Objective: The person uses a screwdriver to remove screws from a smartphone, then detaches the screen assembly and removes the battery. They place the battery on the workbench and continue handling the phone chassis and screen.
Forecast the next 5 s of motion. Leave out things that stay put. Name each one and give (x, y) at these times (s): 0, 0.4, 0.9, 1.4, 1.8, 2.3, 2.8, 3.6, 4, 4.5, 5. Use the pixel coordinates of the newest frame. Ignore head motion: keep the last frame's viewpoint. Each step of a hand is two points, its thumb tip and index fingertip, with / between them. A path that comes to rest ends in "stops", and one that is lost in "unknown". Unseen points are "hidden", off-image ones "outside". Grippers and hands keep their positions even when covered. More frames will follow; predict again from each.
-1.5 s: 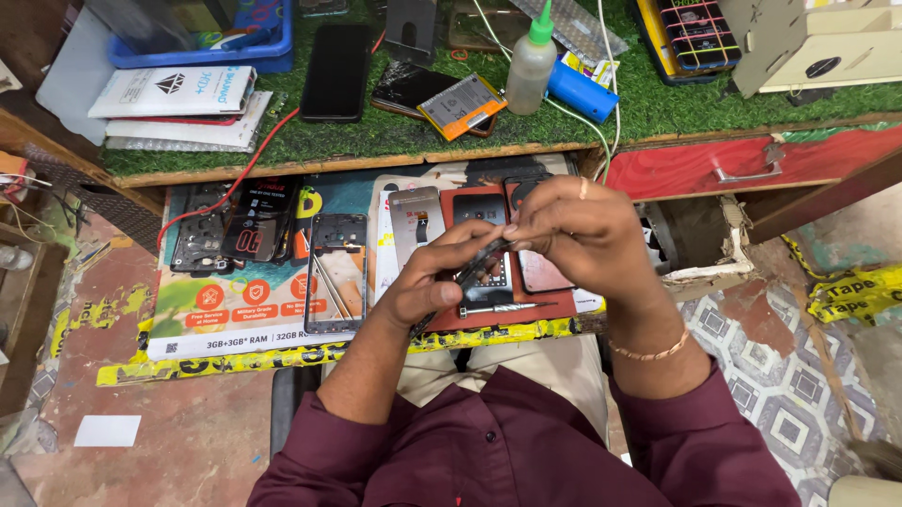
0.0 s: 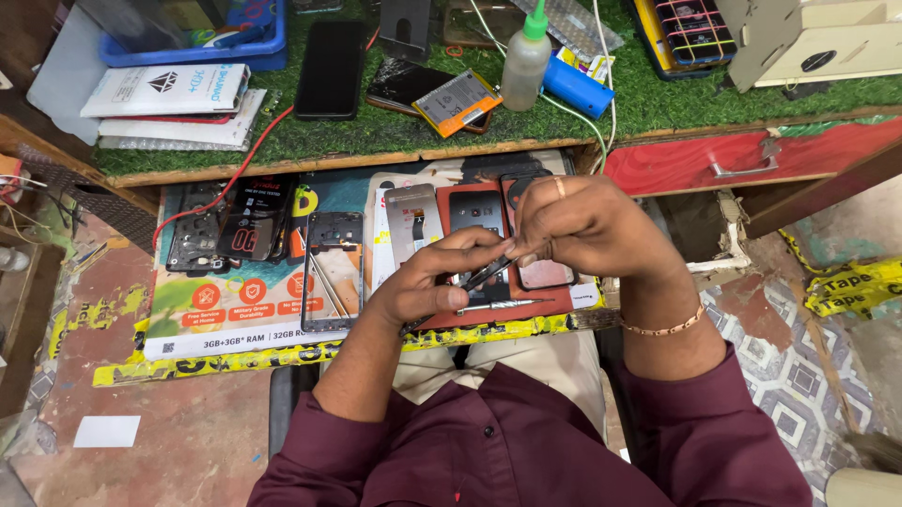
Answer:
cracked phone screen assembly: (482, 275) (458, 265) (441, 260) (434, 265) (429, 257) (429, 258) (433, 253) (417, 240) (415, 242) (415, 241) (410, 232)
dark phone chassis: (476, 272) (455, 260) (441, 253) (434, 256) (426, 250) (426, 252) (426, 249) hidden hidden hidden hidden
thin metal pry blade: hidden hidden hidden (489, 221) (487, 211) (490, 222) (492, 204) (461, 218) (461, 224) (456, 235) (455, 238)
left hand: (461, 304)/(506, 251) (443, 269)/(487, 247) (446, 233)/(492, 229) (441, 234)/(485, 218) (428, 228)/(474, 210) (428, 229)/(479, 213) (416, 220)/(473, 209) (386, 194)/(439, 153) (383, 192)/(440, 154) (383, 192)/(435, 154) (374, 187)/(424, 145)
right hand: (527, 248)/(530, 252) (510, 232)/(513, 233) (510, 220)/(514, 218) (497, 222)/(493, 211) (494, 210)/(495, 197) (498, 216)/(501, 209) (499, 203)/(502, 196) (463, 222)/(465, 215) (463, 226)/(471, 220) (460, 244)/(468, 242) (458, 244)/(466, 243)

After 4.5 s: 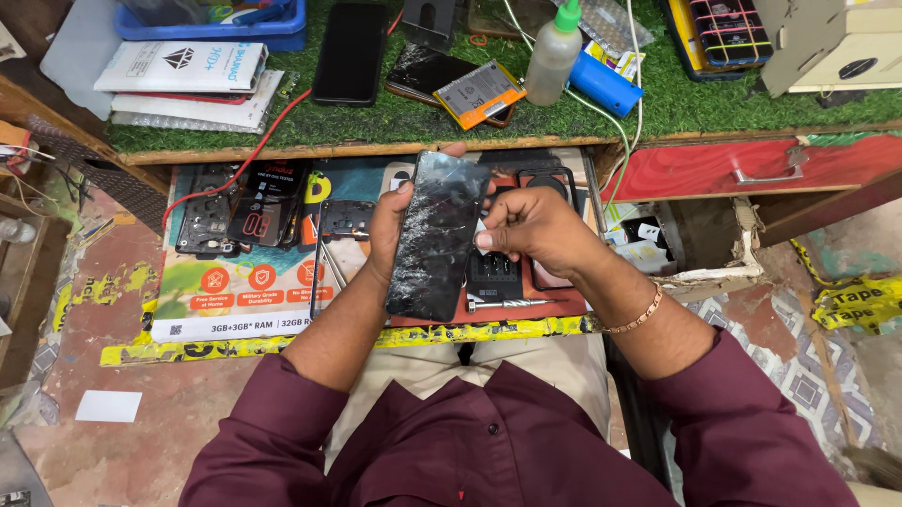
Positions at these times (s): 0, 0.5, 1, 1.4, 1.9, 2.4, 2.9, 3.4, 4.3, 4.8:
cracked phone screen assembly: (437, 237) (432, 227) (434, 230) (424, 223) (441, 222) (421, 207) (446, 207) (459, 209) (599, 148) (616, 139)
dark phone chassis: hidden hidden hidden hidden (400, 206) (388, 202) (425, 211) (429, 194) (398, 164) (417, 154)
thin metal pry blade: (478, 231) (477, 234) (471, 248) (465, 261) (495, 255) (522, 249) (547, 245) hidden hidden (541, 245)
left hand: (407, 184)/(463, 146) (399, 179)/(451, 136) (398, 179)/(444, 138) (385, 175)/(429, 129) (387, 174)/(425, 132) (380, 169)/(392, 125) (423, 183)/(406, 130) (455, 208)/(414, 143) (351, 176)/(334, 112) (363, 167)/(348, 125)
right hand: (482, 241)/(490, 239) (480, 241)/(488, 241) (474, 254)/(482, 251) (466, 269)/(477, 268) (473, 270)/(472, 265) (509, 225)/(511, 215) (542, 226)/(548, 218) (462, 262)/(458, 182) (551, 190)/(571, 126) (587, 162)/(592, 114)

